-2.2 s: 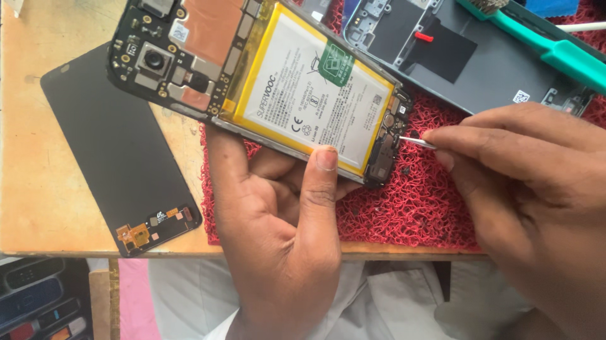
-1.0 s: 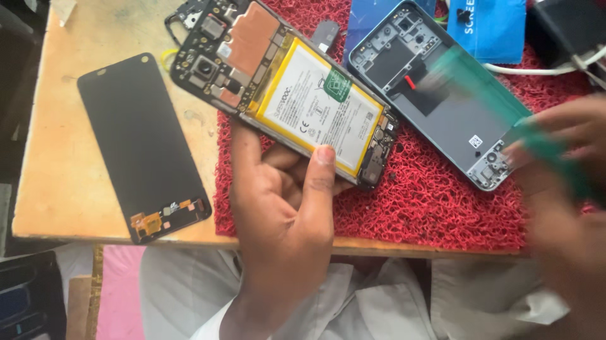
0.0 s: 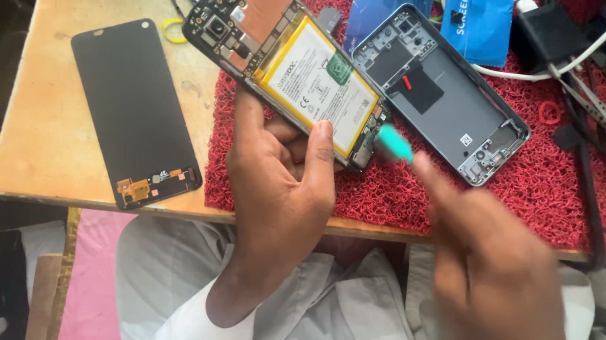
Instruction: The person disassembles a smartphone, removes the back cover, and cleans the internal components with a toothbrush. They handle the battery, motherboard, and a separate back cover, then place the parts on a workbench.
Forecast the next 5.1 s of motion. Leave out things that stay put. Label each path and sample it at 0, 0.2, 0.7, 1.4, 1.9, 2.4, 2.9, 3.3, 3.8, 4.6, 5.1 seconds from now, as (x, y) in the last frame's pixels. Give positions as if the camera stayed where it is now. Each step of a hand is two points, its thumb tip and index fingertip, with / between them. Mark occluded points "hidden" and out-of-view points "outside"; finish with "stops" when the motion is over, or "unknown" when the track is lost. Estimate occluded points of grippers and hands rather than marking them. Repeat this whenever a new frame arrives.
opened smartphone chassis with yellow-edged battery: (288, 77) (288, 78) (282, 77) (282, 75) (283, 79) (281, 71) (279, 68) (303, 94) (341, 121) (301, 153) (298, 131)
teal toothbrush: (437, 184) (449, 180) (439, 210) (436, 188) (444, 193) (434, 226) (410, 231) (440, 215) (483, 149) (439, 245) (439, 242)
left hand: (326, 123)/(281, 64) (323, 125)/(283, 71) (321, 124)/(280, 68) (321, 128)/(282, 74) (321, 129)/(277, 71) (320, 128)/(280, 77) (332, 122)/(310, 86) (345, 151)/(362, 143) (299, 144)/(347, 157) (404, 194)/(424, 84) (401, 172)/(415, 55)
right hand: (435, 220)/(429, 166) (451, 203)/(448, 148) (428, 225)/(418, 167) (436, 214)/(427, 154) (439, 213)/(432, 157) (425, 239)/(419, 182) (392, 211)/(422, 146) (425, 205)/(459, 135) (463, 160)/(505, 101) (419, 217)/(447, 147) (414, 223)/(431, 165)

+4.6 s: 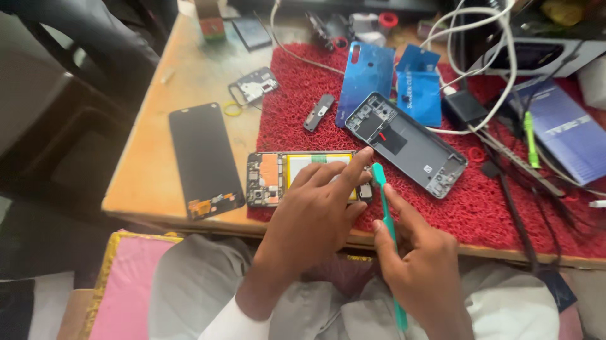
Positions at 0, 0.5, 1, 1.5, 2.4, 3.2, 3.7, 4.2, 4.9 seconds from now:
opened smartphone chassis with yellow-edged battery: (309, 178) (307, 168) (304, 169) (301, 167) (307, 166) stops
teal toothbrush: (390, 244) (392, 246) (382, 226) (385, 226) (389, 230) (393, 230) stops
left hand: (365, 206)/(365, 145) (362, 193)/(361, 133) (359, 197)/(355, 136) (355, 195)/(341, 131) (360, 195)/(345, 130) (359, 197)/(358, 133) stops
right hand: (377, 226)/(389, 184) (377, 236)/(384, 198) (375, 227)/(381, 190) (376, 215)/(383, 181) (380, 229)/(389, 190) (384, 231)/(389, 191) (387, 236)/(390, 195) (379, 228)/(386, 187) (385, 234)/(391, 194)

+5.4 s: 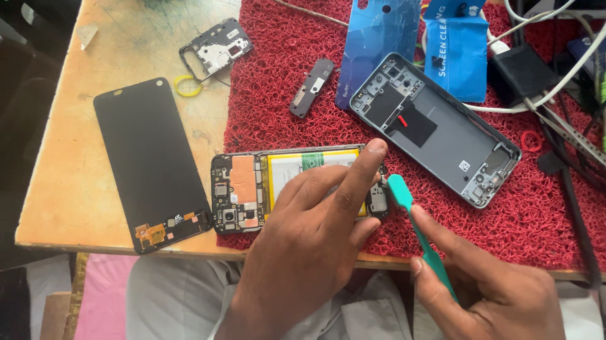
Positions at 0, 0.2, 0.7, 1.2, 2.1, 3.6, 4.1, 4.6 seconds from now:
opened smartphone chassis with yellow-edged battery: (299, 188) (300, 188) (298, 189) (299, 190) (293, 194) (222, 246) (218, 249) (216, 253)
teal toothbrush: (434, 260) (430, 252) (428, 253) (434, 261) (422, 258) (291, 317) (267, 322) (299, 315)
left hand: (377, 225)/(373, 142) (376, 226)/(374, 141) (376, 225)/(373, 141) (376, 228)/(372, 144) (375, 230)/(369, 145) (223, 266)/(96, 157) (219, 267)/(96, 157) (216, 269)/(95, 159)
right hand: (422, 271)/(426, 215) (414, 259)/(426, 207) (412, 261)/(420, 205) (420, 269)/(426, 214) (408, 266)/(417, 205) (280, 298)/(278, 243) (259, 304)/(256, 246) (288, 317)/(286, 250)

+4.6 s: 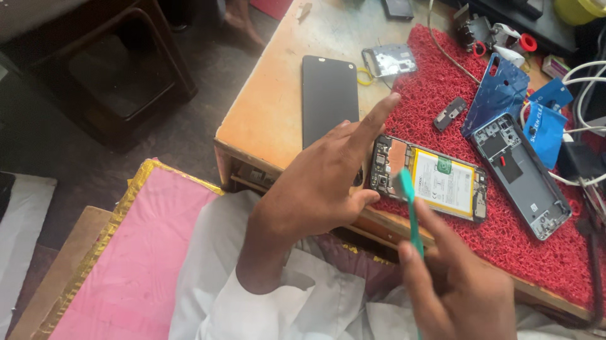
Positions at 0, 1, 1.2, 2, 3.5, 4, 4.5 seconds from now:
teal toothbrush: (418, 255) (397, 223) (419, 222) (399, 219) (422, 247) (428, 280) (457, 280)
left hand: (380, 200)/(391, 89) (377, 196)/(376, 77) (377, 196)/(375, 79) (376, 192)/(375, 77) (377, 203)/(383, 84) stops
right hand: (404, 256)/(419, 206) (388, 206)/(402, 161) (402, 205)/(417, 164) (390, 210)/(399, 169) (407, 234)/(423, 192) (423, 281)/(436, 232) (442, 270)/(467, 230)

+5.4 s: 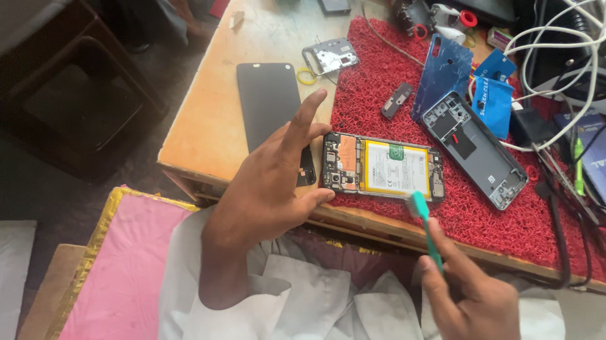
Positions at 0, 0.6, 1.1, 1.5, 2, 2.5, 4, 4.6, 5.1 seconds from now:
opened smartphone chassis with yellow-edged battery: (383, 167) (387, 168) (388, 168) (392, 170) (389, 158) (372, 169) (356, 158) (361, 163) (361, 162)
teal toothbrush: (439, 269) (431, 269) (429, 269) (441, 273) (448, 297) (438, 286) (467, 178) stops
left hand: (332, 197)/(319, 88) (334, 198)/(322, 88) (333, 198)/(323, 89) (335, 200)/(327, 90) (335, 196)/(330, 95) (297, 186)/(287, 128) (310, 203)/(303, 93) (312, 206)/(306, 98) (313, 201)/(307, 96)
right hand: (422, 266)/(435, 225) (422, 265)/(434, 225) (416, 267)/(428, 226) (424, 274)/(435, 233) (430, 293)/(430, 254) (435, 279)/(442, 247) (389, 177)/(391, 156) (390, 167)/(387, 153) (392, 179)/(388, 164)

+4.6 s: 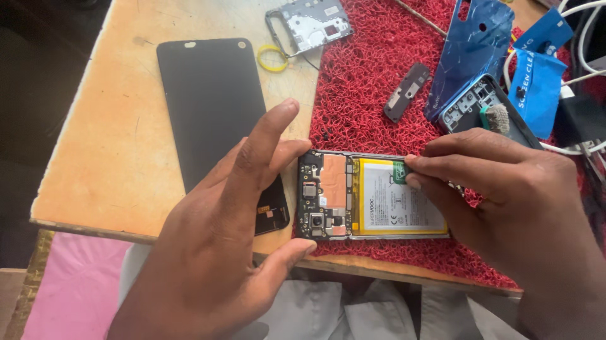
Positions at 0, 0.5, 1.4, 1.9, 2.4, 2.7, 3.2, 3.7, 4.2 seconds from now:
opened smartphone chassis with yellow-edged battery: (381, 196) (381, 198) (387, 200) (387, 202) (390, 206) (393, 207) (408, 201) (437, 185) (504, 198)
left hand: (310, 253)/(282, 100) (310, 247)/(283, 99) (310, 249)/(286, 102) (316, 256)/(285, 106) (312, 255)/(286, 114) (311, 257)/(285, 114) (336, 261)/(323, 120) (448, 311)/(381, 98) (431, 233)/(435, 121)
right hand: (419, 177)/(414, 156) (420, 193)/(415, 173) (413, 168)/(424, 161) (383, 260)/(414, 188) (381, 245)/(432, 186) (378, 250)/(433, 193) (384, 234)/(418, 163) (449, 194)/(474, 165) (448, 218)/(451, 186)

